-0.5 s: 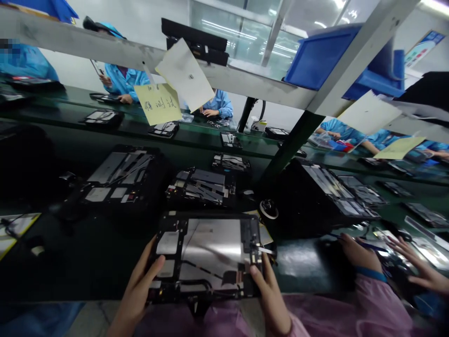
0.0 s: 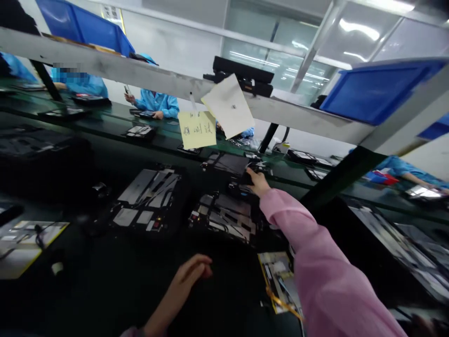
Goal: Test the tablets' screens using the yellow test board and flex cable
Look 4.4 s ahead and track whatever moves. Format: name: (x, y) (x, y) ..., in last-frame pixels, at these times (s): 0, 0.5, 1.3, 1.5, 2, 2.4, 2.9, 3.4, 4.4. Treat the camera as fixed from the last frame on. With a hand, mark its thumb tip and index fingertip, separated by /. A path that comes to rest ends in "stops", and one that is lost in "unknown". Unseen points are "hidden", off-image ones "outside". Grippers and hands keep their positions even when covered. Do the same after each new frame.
black tablet screen assembly with silver back: (203, 216) (186, 167) (202, 213) stops
black tablet screen assembly with taped cables: (224, 217) (224, 217) (233, 229) (219, 299) (205, 293) (205, 291) (207, 291) (211, 281) (237, 293)
left hand: (203, 263)/(210, 265) (201, 260)/(209, 263) (200, 264)/(194, 238) outside/(154, 316) (215, 335)/(216, 296) (198, 335)/(203, 301) (163, 330)/(166, 304) (165, 304)/(162, 286) (190, 292)/(186, 284)

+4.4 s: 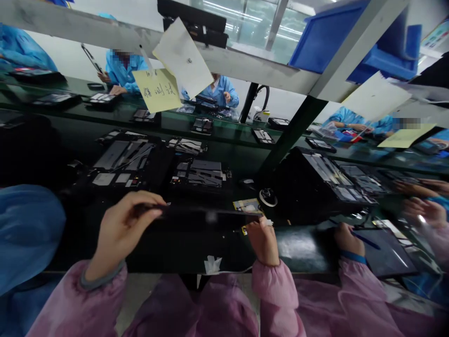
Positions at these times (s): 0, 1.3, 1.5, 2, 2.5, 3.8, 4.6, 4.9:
black tablet screen assembly with taped cables: (207, 215) (199, 232) (198, 224) stops
orange flex cable: hidden (242, 226) (241, 224) (239, 231) (237, 234) (239, 230) (246, 233) (238, 227)
left hand: (161, 206)/(159, 204) (185, 233)/(188, 222) (239, 216)/(240, 215) (235, 219)/(236, 222) (236, 218)/(237, 221) (240, 220)/(240, 221) (250, 232)/(251, 234) (243, 231)/(242, 235)
right hand: (258, 220)/(250, 220) (241, 214)/(237, 212) (247, 213)/(247, 211) (255, 225)/(247, 219) (250, 227)/(244, 221) (251, 226)/(245, 216) (258, 234)/(254, 235) (247, 228)/(244, 230)

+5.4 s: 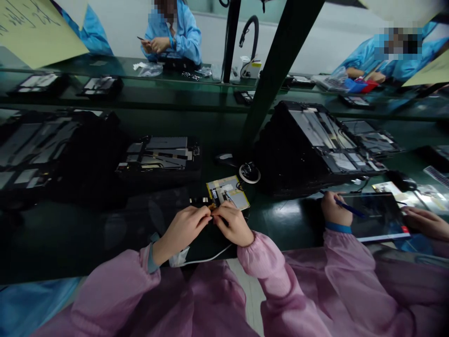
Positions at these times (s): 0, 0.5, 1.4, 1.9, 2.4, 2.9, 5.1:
black tablet screen assembly with taped cables: (149, 219) (149, 219) (149, 219) (149, 219) (148, 224) (155, 225) (152, 210)
left hand: (209, 217)/(207, 221) (209, 218)/(207, 221) (208, 216)/(207, 219) (207, 216)/(206, 222) (193, 221)/(195, 203) (122, 252)/(111, 231) (78, 201)/(116, 196)
right hand: (215, 216)/(211, 220) (216, 216)/(212, 220) (215, 216)/(211, 219) (213, 216)/(211, 220) (232, 188)/(226, 187) (231, 188)/(224, 184) (95, 201)/(95, 207)

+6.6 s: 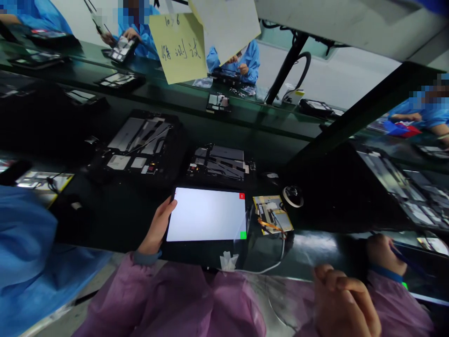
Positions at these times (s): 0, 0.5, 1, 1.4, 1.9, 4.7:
clear protective film: (274, 276) (231, 243) hidden hidden hidden hidden
right hand: (348, 294)/(340, 291) (254, 249)/(247, 251) (202, 223)/(198, 210) (249, 248)/(244, 236) (225, 252)/(219, 239) (253, 217)/(248, 215)

